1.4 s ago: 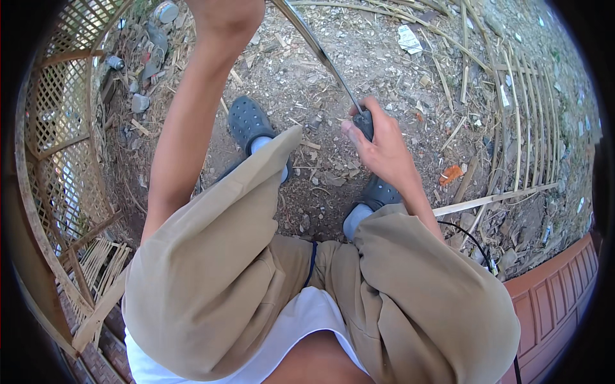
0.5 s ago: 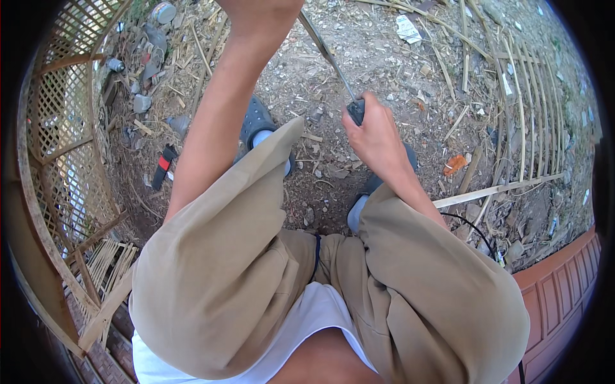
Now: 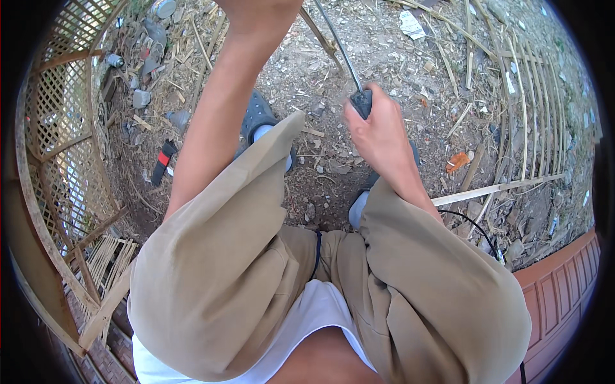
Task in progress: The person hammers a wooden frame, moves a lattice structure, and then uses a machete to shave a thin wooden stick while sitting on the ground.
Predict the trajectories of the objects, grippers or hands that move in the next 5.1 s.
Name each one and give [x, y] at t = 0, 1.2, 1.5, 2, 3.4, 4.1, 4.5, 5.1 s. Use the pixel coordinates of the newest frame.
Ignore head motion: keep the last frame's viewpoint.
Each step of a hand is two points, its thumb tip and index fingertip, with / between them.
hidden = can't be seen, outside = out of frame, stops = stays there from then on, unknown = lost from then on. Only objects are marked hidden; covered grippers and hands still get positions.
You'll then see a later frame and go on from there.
machete with dark handle: [344, 53] [329, 26] [344, 50] [322, 36] [348, 50] [316, 54] [332, 51] [306, 27]
thin wooden stick: [307, 19] [282, 9] [291, 6] [275, 14] [289, 14] [291, 17] [285, 21] [276, 13]
right hand: [346, 104]/[360, 108] [339, 100]/[351, 98] [352, 116]/[361, 119] [326, 105]/[341, 96] [354, 104]/[363, 101] [334, 113]/[345, 111] [344, 108]/[354, 106] [325, 105]/[340, 96]

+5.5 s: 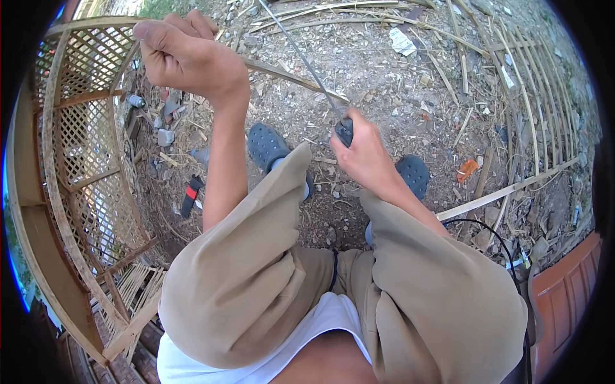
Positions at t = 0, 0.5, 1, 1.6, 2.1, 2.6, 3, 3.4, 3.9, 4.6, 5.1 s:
machete with dark handle: [312, 72] [356, 96] [319, 61] [318, 84] [308, 78] [305, 66] [313, 64] [322, 76] [350, 101] [282, 60] [260, 78]
thin wooden stick: [274, 72] [290, 69] [275, 74] [283, 74] [281, 78] [282, 79] [291, 76] [283, 77] [285, 76] [299, 67] [272, 77]
left hand: [138, 30]/[176, 52] [148, 29]/[188, 49] [137, 40]/[176, 59] [138, 50]/[189, 64] [137, 64]/[191, 75] [140, 65]/[198, 78] [146, 45]/[198, 68] [136, 43]/[178, 71] [144, 38]/[175, 64] [158, 18]/[210, 47] [132, 53]/[180, 70]
right hand: [335, 143]/[346, 138] [366, 134]/[377, 130] [337, 126]/[346, 119] [344, 145]/[354, 142] [337, 139]/[350, 137] [340, 137]/[352, 135] [339, 133]/[352, 130] [343, 141]/[355, 139] [361, 151]/[370, 145] [308, 134]/[321, 126] [308, 141]/[318, 126]

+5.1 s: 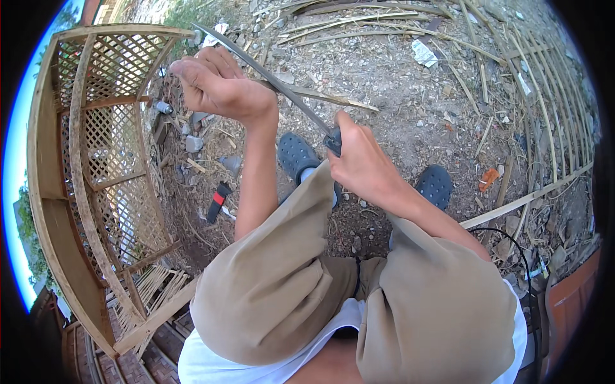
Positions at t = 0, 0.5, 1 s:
machete with dark handle: [286, 92] [332, 99] [350, 71]
left hand: [167, 67]/[213, 83] [174, 67]/[219, 86] [176, 70]/[226, 89]
right hand: [334, 151]/[343, 138] [374, 159]/[380, 150] [365, 139]/[373, 129]

